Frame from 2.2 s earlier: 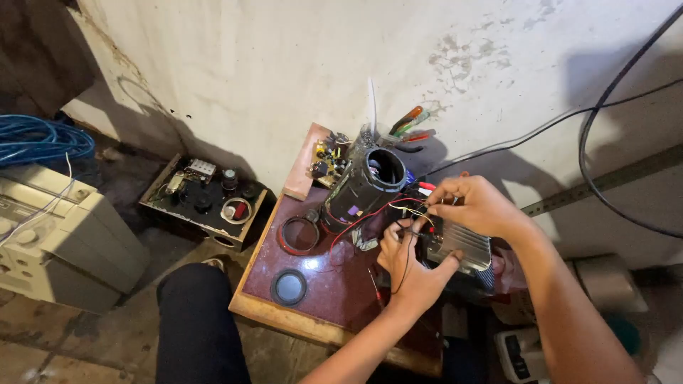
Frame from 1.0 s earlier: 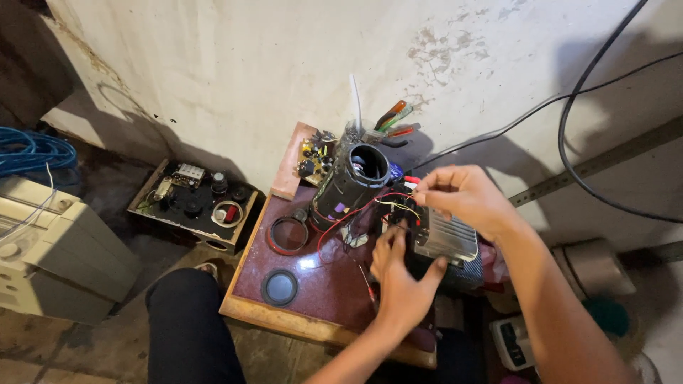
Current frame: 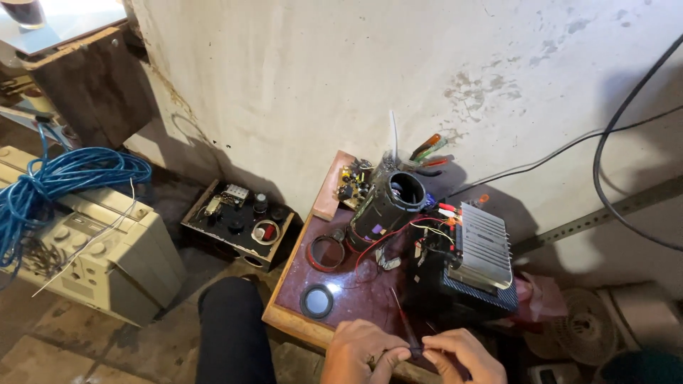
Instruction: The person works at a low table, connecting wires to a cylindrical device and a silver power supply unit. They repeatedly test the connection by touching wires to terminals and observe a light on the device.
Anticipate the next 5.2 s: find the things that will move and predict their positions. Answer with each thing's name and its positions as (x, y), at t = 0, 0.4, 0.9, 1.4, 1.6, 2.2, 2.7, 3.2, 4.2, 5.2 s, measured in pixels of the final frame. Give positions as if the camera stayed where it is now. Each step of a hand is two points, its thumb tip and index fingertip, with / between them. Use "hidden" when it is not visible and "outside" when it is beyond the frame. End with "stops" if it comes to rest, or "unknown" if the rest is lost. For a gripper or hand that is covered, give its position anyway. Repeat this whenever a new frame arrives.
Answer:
thin black wire: (416, 348) (433, 330) (446, 338) (440, 236) (431, 225) (423, 257) (422, 256) (424, 258) stops
left hand: (409, 349)/(406, 352) (414, 340)/(417, 343) (444, 319)/(441, 328) (460, 321)/(454, 309) (464, 298)/(437, 255) (481, 270)/(447, 235) stops
right hand: (426, 342)/(419, 342) (439, 359)/(436, 350) (446, 348)/(447, 343) (468, 245)/(461, 236) (460, 217)/(456, 212) (451, 217)/(451, 218) (451, 221)/(447, 215) (452, 222)/(447, 217) (454, 222)/(448, 218) (452, 227)/(446, 225)

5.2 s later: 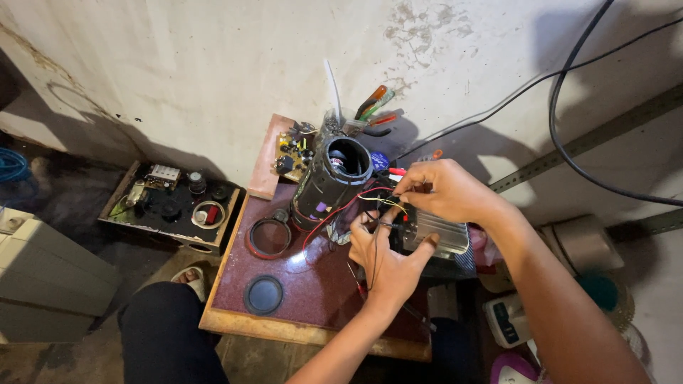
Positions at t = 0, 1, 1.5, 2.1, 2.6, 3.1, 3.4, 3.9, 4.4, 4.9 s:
black cylindrical speaker body: (332, 181) (323, 186) (313, 188) stops
red-rimmed ring cap: (269, 237) (269, 237) (265, 233) (316, 278) (312, 284) stops
left hand: (438, 242)/(400, 209) (300, 283)/(298, 260) (284, 257)/(253, 215) (327, 308)/(319, 259) (295, 244)/(293, 233) (298, 206)/(288, 186) (295, 203)/(285, 184) (300, 206)/(286, 186) stops
right hand: (403, 197)/(397, 196) (312, 182)/(342, 133) (315, 205)/(308, 138) (320, 202)/(320, 129) (309, 154)/(320, 130) (289, 111)/(300, 125) (286, 114)/(299, 128) stops

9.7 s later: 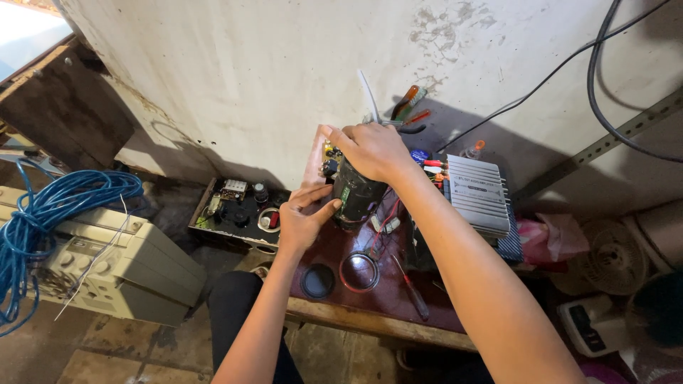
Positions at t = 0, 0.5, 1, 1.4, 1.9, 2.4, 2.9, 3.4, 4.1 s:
black cylindrical speaker body: (359, 188) (359, 188) (361, 179) (360, 177) (361, 173) (362, 176) stops
left hand: (341, 202)/(330, 188) (359, 219)/(333, 176) (370, 222)/(345, 172) (371, 220)/(350, 170) (368, 217)/(351, 175) (364, 215)/(347, 164) (367, 223)/(325, 193) (356, 234)/(328, 201) (372, 241)/(377, 241)
right hand: (326, 125)/(338, 141) (332, 121)/(342, 137) (416, 102)/(407, 116) (467, 173)/(462, 159) (474, 188)/(466, 178) (445, 156)/(449, 136) (367, 177)/(373, 138) (374, 179)/(377, 143) (451, 308)/(437, 302)

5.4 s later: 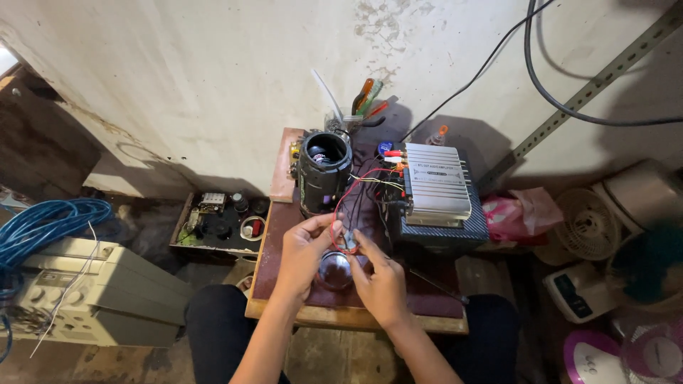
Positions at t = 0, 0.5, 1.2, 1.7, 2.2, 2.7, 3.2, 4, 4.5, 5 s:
small connector with red wires: (347, 241) (363, 241) (362, 241) (362, 240) (361, 240) (361, 237) (357, 234) (360, 233) (361, 235) (357, 241)
left hand: (340, 225)/(344, 216) (348, 241)/(356, 221) (357, 239)/(365, 234) (357, 242)/(356, 231) (354, 243)/(356, 235) (358, 246)/(358, 231) (351, 238)/(357, 228) (360, 236)/(363, 230) (354, 239)/(361, 231) (334, 241)/(343, 229)
right hand: (350, 258)/(357, 233) (365, 248)/(366, 232) (370, 249)/(371, 232) (368, 248)/(377, 233) (367, 245)/(368, 233) (369, 246)/(369, 233) (378, 250)/(382, 238) (370, 232)/(368, 236) (368, 249)/(374, 235) (363, 251)/(368, 240)

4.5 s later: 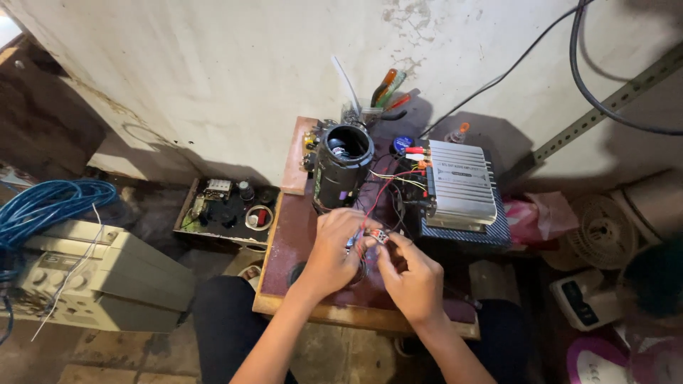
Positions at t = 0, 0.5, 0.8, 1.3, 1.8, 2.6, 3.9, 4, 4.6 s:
left hand: (369, 238)/(377, 230) (348, 239)/(358, 228) (326, 220)/(297, 185) (346, 222)/(311, 192) (360, 213)/(313, 168) (345, 225)/(313, 190) (342, 225)/(315, 185) (336, 229)/(318, 196) (353, 238)/(365, 222)
right hand: (383, 250)/(390, 236) (376, 250)/(383, 239) (373, 253)/(380, 236) (375, 254)/(380, 237) (375, 253)/(380, 235) (383, 257)/(384, 238) (378, 260)/(379, 242) (377, 258)/(379, 242) (377, 240)/(372, 236)

